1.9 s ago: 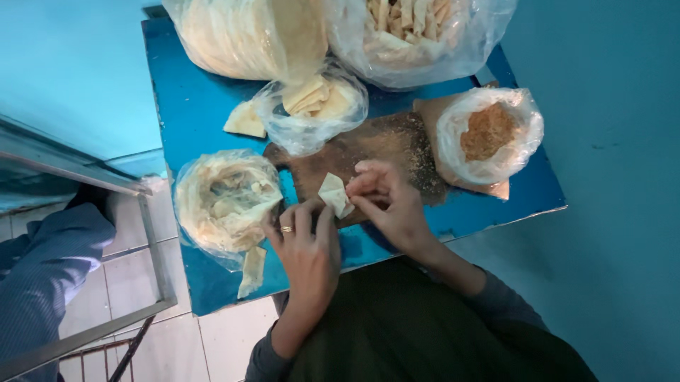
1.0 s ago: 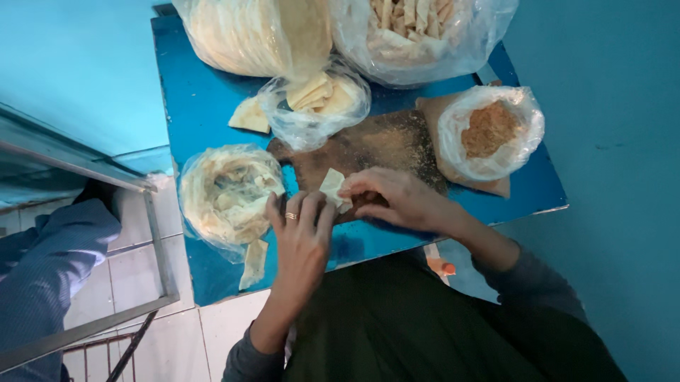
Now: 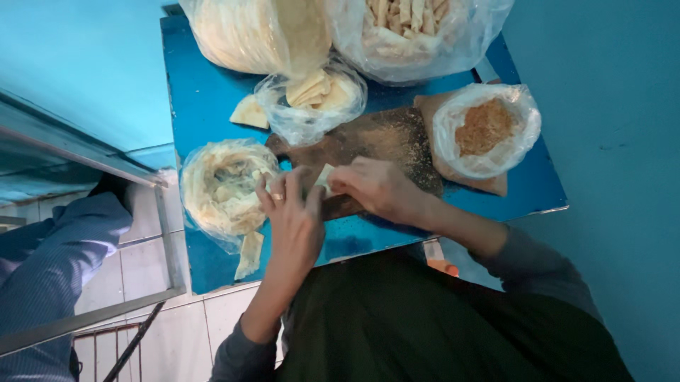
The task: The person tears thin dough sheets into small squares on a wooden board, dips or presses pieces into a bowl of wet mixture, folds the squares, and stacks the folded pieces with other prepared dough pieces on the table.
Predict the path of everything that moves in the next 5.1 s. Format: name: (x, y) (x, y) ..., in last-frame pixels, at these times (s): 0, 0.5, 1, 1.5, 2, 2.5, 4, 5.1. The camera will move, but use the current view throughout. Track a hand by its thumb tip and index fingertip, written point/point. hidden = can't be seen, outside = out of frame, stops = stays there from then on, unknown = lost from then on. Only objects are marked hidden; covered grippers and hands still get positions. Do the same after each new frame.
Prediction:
small filled dough roll: (327, 180) (329, 188) (329, 184) (330, 183) (332, 179) (332, 188) outside outside
wedge-shaped stack of cut dough sheets: (249, 112) (249, 112) (249, 112) (249, 112) (249, 112) (249, 112) (249, 112) (223, 99)
left hand: (318, 196)/(317, 185) (319, 204)/(322, 193) (323, 199)/(321, 191) (320, 190)/(319, 178) (316, 193)/(320, 171) (297, 181)/(283, 166) (306, 215)/(293, 186) (222, 105)/(206, 82)
right hand: (338, 192)/(336, 181) (340, 198)/(341, 178) (338, 192)/(340, 179) (336, 191)/(339, 179) (341, 185)/(341, 177) (333, 169)/(332, 144) (421, 21)/outside (411, 183)/(409, 157)

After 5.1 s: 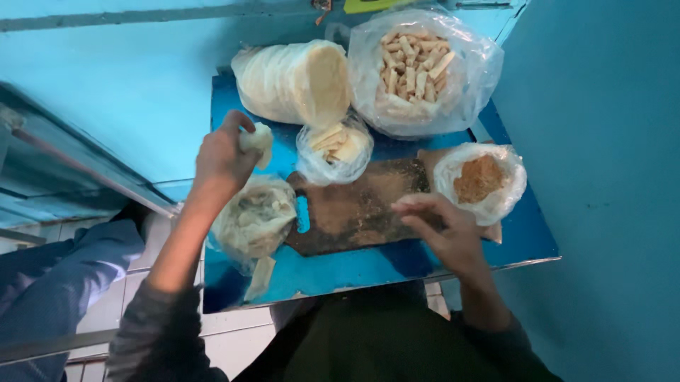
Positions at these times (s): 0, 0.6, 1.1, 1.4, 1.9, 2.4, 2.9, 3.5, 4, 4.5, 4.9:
wedge-shaped stack of cut dough sheets: (256, 143) (364, 202) (379, 193) (325, 271) (391, 222) (392, 166) (354, 227) (311, 238) (187, 292) (184, 308) (203, 301)
torn dough scrap strip: (260, 277) (260, 277) (254, 276) (258, 266) (299, 255) (289, 255) (284, 258) stops
left hand: (257, 148)/(248, 129) (261, 267)/(238, 260) (249, 282)/(242, 286) (261, 276)/(254, 279) (296, 259)/(297, 250) (286, 263)/(281, 248) (356, 233)/(356, 224) (310, 250)/(302, 235) (189, 299)/(185, 289) (186, 316)/(180, 310) (204, 312)/(198, 301)
right hand: (406, 219)/(405, 198) (368, 203)/(368, 175) (376, 207)/(377, 185) (334, 272)/(322, 250) (398, 216)/(389, 191) (390, 171)/(393, 156) (370, 208)/(366, 187) (399, 196)/(388, 178) (286, 199)/(260, 140) (264, 200)/(233, 145) (272, 180)/(239, 132)

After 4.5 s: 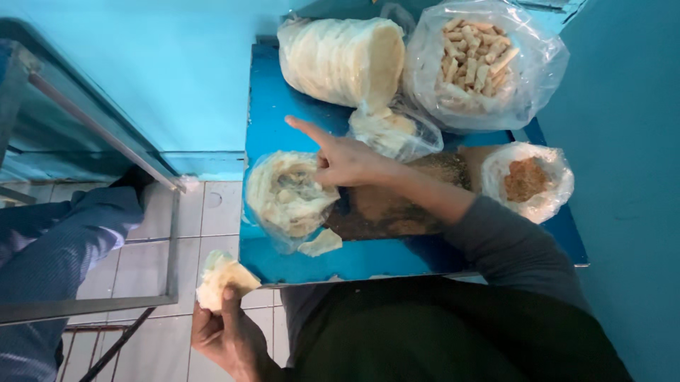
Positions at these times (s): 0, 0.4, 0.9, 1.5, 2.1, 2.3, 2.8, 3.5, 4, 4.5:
wedge-shaped stack of cut dough sheets: (224, 281) (245, 275) (343, 219) (393, 211) (407, 215) (405, 217) (398, 219) (397, 216) (327, 226) (343, 228)
thin dough sheet piece: hidden hidden hidden hidden hidden hidden hidden (409, 219) (450, 178) (398, 197)
left hand: (229, 289)/(221, 282) (248, 287)/(240, 275) (329, 243)/(332, 222) (385, 222)/(382, 215) (403, 228)/(397, 218) (405, 230)/(399, 223) (395, 228)/(394, 222) (402, 235)/(392, 225) (316, 238)/(301, 233) (329, 236)/(319, 229)
right hand: (315, 178)/(291, 117) (324, 159)/(303, 104) (376, 230)/(367, 201) (413, 220)/(412, 207) (418, 225)/(415, 217) (417, 231)/(416, 222) (413, 230)/(412, 220) (409, 231)/(411, 217) (441, 188)/(449, 181) (414, 204)/(414, 181)

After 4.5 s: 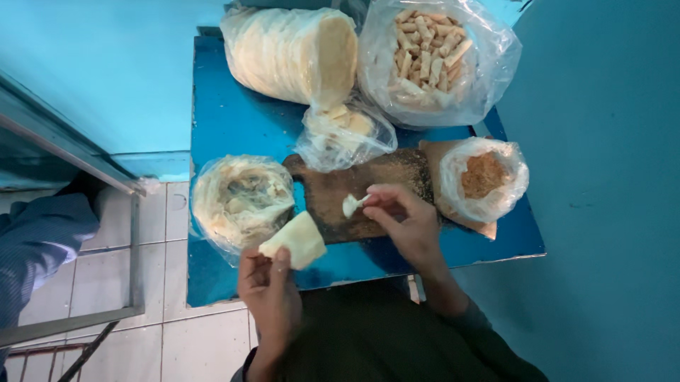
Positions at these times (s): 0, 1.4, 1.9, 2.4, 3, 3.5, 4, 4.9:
wedge-shaped stack of cut dough sheets: (295, 241) (305, 244) (330, 243) (324, 244) (331, 261) (308, 266) stops
thin dough sheet piece: hidden hidden hidden (372, 221) (364, 216) (358, 213) stops
left hand: (281, 250)/(271, 243) (296, 256)/(287, 248) (328, 254)/(322, 243) (309, 256)/(301, 253) (318, 267)/(316, 245) (334, 230)/(338, 202) (350, 228)/(344, 214) (346, 225)/(347, 210)
right hand: (368, 212)/(367, 188) (351, 227)/(349, 212) (351, 239)/(351, 219) (394, 215)/(390, 194) (357, 217)/(358, 208) (361, 230)/(364, 200) (371, 221)/(372, 200) (390, 206)/(391, 188)

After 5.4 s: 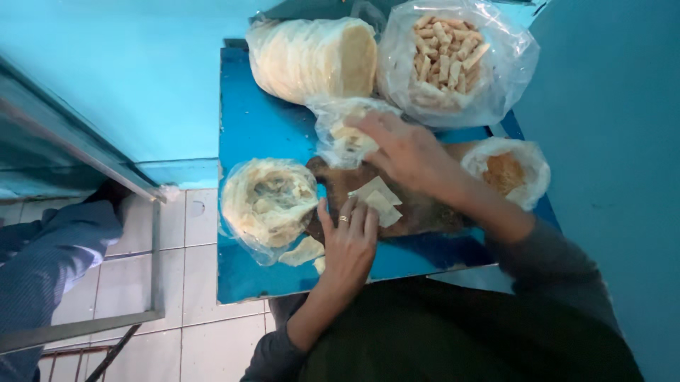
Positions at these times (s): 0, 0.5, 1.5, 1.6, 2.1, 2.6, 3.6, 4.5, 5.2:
tall bagged stack of round dough sheets: (312, 59) (312, 59) (319, 59) (319, 60) (296, 75) (289, 90) (295, 28) (319, 32) (305, 25)
left hand: (368, 226)/(369, 209) (369, 229)/(370, 218) (347, 66)/(329, 59) (327, 75)/(324, 72) (239, 51)/(239, 56) (231, 76)/(231, 86) outside outside/(303, 7) outside
right hand: (366, 156)/(349, 118) (343, 119)/(339, 114) (384, 36)/(373, 24) (377, 37)/(371, 25) (328, 63)/(320, 44) (324, 138)/(332, 126) (322, 4)/(327, 20) (338, 21)/outside (313, 36)/outside

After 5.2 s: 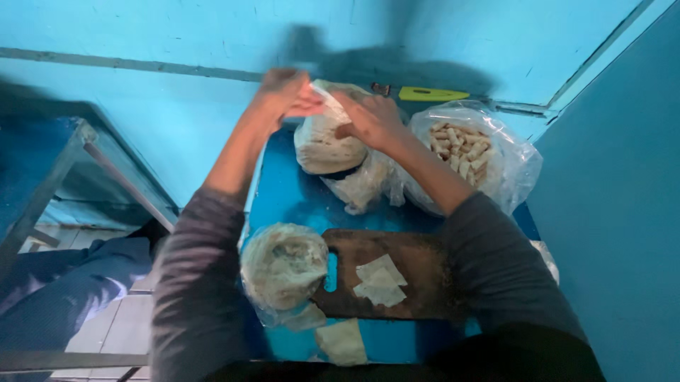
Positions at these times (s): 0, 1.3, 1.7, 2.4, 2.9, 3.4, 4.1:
tall bagged stack of round dough sheets: (330, 131) (358, 143) (362, 149) (362, 149) (355, 145) (351, 137) (336, 128)
small plastic bag of cut dough pieces: (360, 184) (360, 184) (365, 200) (376, 232) (355, 223) stops
left hand: (310, 65)/(317, 82) (338, 174)/(308, 175) (346, 192)/(337, 187) (334, 197)/(327, 177) (318, 143)/(319, 154) (370, 171)/(327, 118) (357, 140)/(297, 92)
right hand: (338, 137)/(337, 94) (381, 144)/(365, 108) (408, 188)/(405, 180) (388, 182)/(384, 171) (356, 174)/(350, 118) (345, 131)/(356, 108) (342, 57)/(392, 55)

